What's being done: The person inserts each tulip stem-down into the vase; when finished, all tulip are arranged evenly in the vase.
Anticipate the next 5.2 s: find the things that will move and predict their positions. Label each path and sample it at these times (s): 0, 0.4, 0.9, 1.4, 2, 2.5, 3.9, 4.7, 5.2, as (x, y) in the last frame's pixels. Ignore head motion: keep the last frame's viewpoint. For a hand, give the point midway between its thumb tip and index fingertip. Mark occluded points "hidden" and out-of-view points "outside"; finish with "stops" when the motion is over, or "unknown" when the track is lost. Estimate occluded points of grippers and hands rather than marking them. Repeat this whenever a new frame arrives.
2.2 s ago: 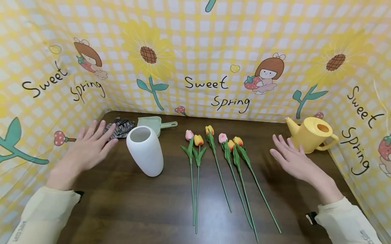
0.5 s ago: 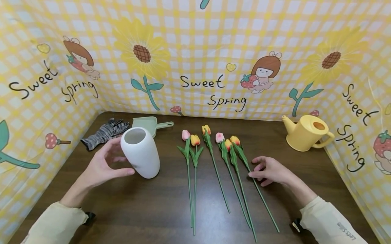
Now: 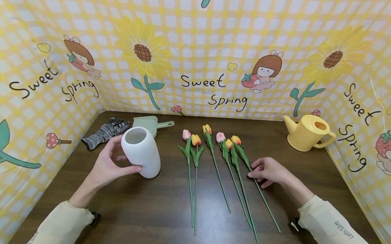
yellow-orange tulip: (250, 170) (251, 171) (251, 170) (255, 167) (253, 163) (251, 150) (225, 110) (198, 98) (164, 104)
right hand: (242, 171) (242, 173) (242, 172) (246, 169) (245, 165) (243, 152) (208, 118) (179, 107) (151, 115)

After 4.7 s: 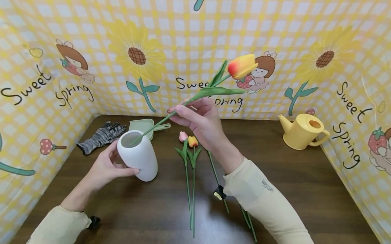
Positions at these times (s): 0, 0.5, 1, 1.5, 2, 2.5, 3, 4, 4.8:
yellow-orange tulip: (192, 100) (160, 106) (130, 117) (124, 116) (124, 117) (120, 122) (117, 131) (120, 132) (120, 132)
right hand: (173, 110) (146, 118) (126, 128) (123, 128) (124, 128) (122, 132) (121, 132) (183, 126) (236, 162)

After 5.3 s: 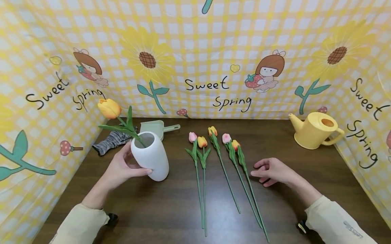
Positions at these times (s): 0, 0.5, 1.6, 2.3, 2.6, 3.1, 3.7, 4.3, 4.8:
yellow-orange tulip: (247, 176) (247, 176) (251, 175) (254, 175) (255, 173) (254, 165) (253, 153) (241, 137) (228, 120)
right hand: (245, 169) (241, 172) (242, 170) (244, 171) (246, 169) (246, 166) (245, 156) (233, 141) (219, 124)

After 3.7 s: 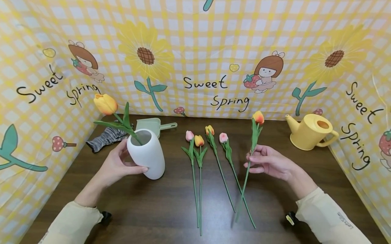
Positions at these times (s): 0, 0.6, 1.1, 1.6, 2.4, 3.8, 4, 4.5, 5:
yellow-orange tulip: (252, 153) (240, 137) (229, 120) (215, 110) (195, 107) (123, 126) (122, 126) (118, 127) (118, 132)
right hand: (242, 156) (231, 140) (218, 124) (202, 112) (178, 113) (126, 133) (124, 132) (121, 133) (120, 135)

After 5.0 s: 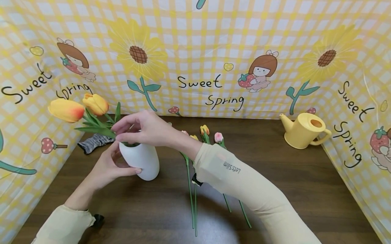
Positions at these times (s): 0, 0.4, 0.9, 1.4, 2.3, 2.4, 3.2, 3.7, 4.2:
yellow-orange tulip: (110, 133) (114, 135) (120, 138) stops
right hand: (111, 136) (113, 135) (118, 131) (142, 122) (216, 145) (220, 148) (226, 165) (218, 170) (219, 171)

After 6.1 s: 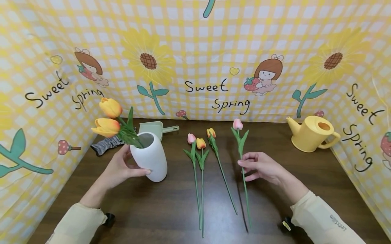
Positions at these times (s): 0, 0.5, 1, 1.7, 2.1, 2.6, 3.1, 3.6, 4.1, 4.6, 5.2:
pink tulip: (242, 161) (247, 155) (248, 154) (253, 136) (244, 122) (234, 118) (221, 112) (210, 106) (199, 104) (188, 105) (166, 105)
right hand: (232, 162) (237, 158) (238, 156) (242, 138) (232, 123) (219, 120) (206, 115) (193, 110) (186, 108) (175, 108) (155, 111)

